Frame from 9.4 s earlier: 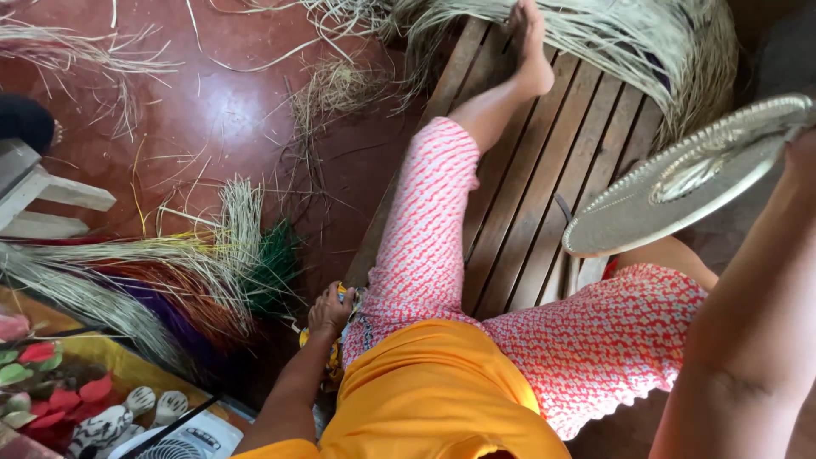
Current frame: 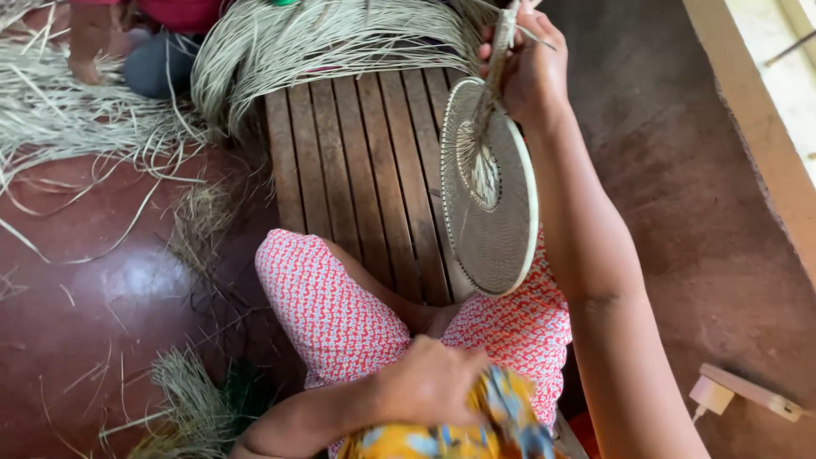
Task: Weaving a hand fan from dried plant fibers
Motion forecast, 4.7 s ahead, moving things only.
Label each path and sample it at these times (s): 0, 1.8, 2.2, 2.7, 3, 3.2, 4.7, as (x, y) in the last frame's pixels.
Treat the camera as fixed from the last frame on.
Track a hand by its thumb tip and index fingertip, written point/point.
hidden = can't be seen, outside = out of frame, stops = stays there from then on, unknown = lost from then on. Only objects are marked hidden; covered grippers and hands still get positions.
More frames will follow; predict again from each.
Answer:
round woven hand fan: (487, 189) (460, 243) (431, 255) (425, 260) (424, 251) (427, 254) (410, 259)
yellow patterned cloth: (472, 427) (318, 434) (318, 434) hidden hidden hidden hidden
left hand: (485, 424)/(469, 389) (346, 420)/(339, 419) (303, 315)/(299, 312) (426, 161)/(428, 153) (373, 131)/(375, 131) (344, 138)/(341, 136) (389, 162)/(385, 154)
right hand: (523, 5)/(513, 19) (453, 124)/(450, 129) (425, 136)/(426, 144) (439, 145)/(436, 147) (429, 144)/(427, 146) (436, 142)/(433, 145) (420, 145)/(416, 147)

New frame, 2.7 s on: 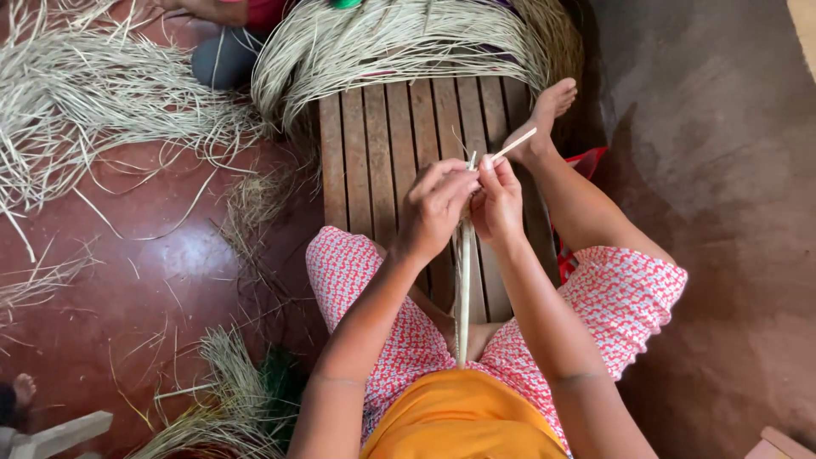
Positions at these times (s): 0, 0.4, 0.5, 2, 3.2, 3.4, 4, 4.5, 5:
round woven hand fan: (463, 280) (463, 271) (466, 273) (447, 276) (444, 275) (444, 275) (448, 271) (443, 268) (506, 257)
left hand: (474, 183)/(476, 176) (421, 147)/(423, 146) (392, 152)/(389, 149) (434, 176)/(431, 169) (438, 173)/(431, 170) (437, 173)/(429, 168) (440, 177)/(424, 169) (438, 171)/(425, 164) (367, 236)/(343, 240)
right hand: (487, 162)/(483, 164) (478, 162)/(475, 163) (484, 160)/(481, 161) (467, 160)/(462, 162) (466, 163)/(462, 164) (462, 165)/(459, 161) (456, 159)/(457, 162) (464, 179)/(473, 171) (544, 180)/(538, 178)

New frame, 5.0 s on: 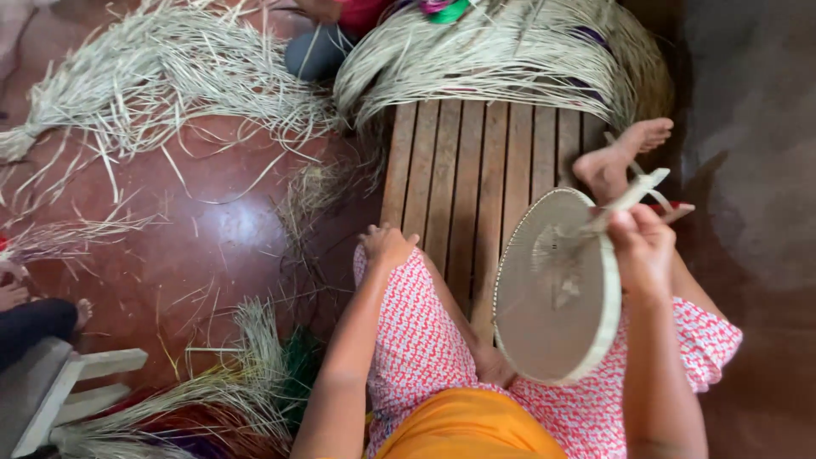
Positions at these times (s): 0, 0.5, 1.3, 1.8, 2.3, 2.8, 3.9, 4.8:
round woven hand fan: (557, 283) (652, 315) (605, 295) (599, 293) (619, 309) (626, 313) (620, 313) (608, 306)
left hand: (418, 236)/(394, 235) (412, 231)/(394, 233) (406, 224)/(394, 229) stops
right hand: (613, 214)/(607, 212) (756, 253)/(747, 253) (710, 229)/(701, 229) (703, 225)/(697, 231) (724, 224)/(712, 229) (724, 223)/(717, 240) (719, 226)/(712, 231) (706, 226)/(704, 232)

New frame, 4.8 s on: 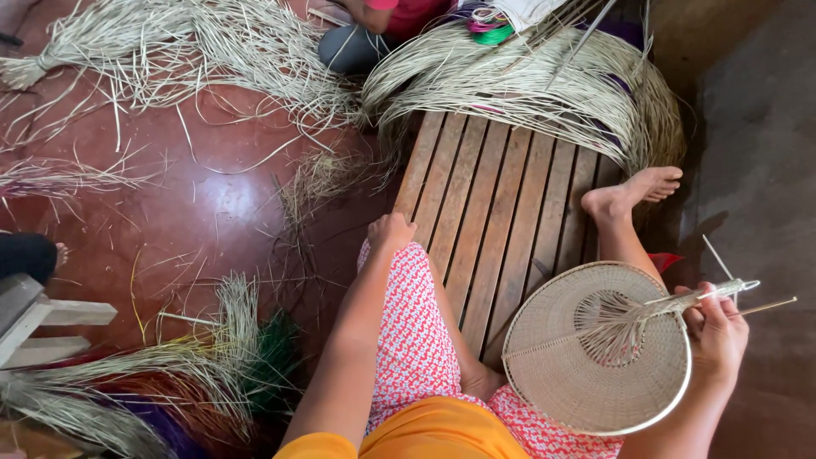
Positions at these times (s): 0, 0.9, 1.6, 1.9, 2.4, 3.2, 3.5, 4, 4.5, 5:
round woven hand fan: (599, 344) (600, 345) (601, 342) (595, 341) (597, 342) (588, 326) stops
right hand: (704, 284)/(702, 290) (708, 286)/(705, 290) (712, 284)/(705, 290) (710, 279)/(701, 298) (705, 281)/(696, 286) (706, 280)/(692, 281) (723, 283)/(701, 287) (706, 284)/(698, 283) stops

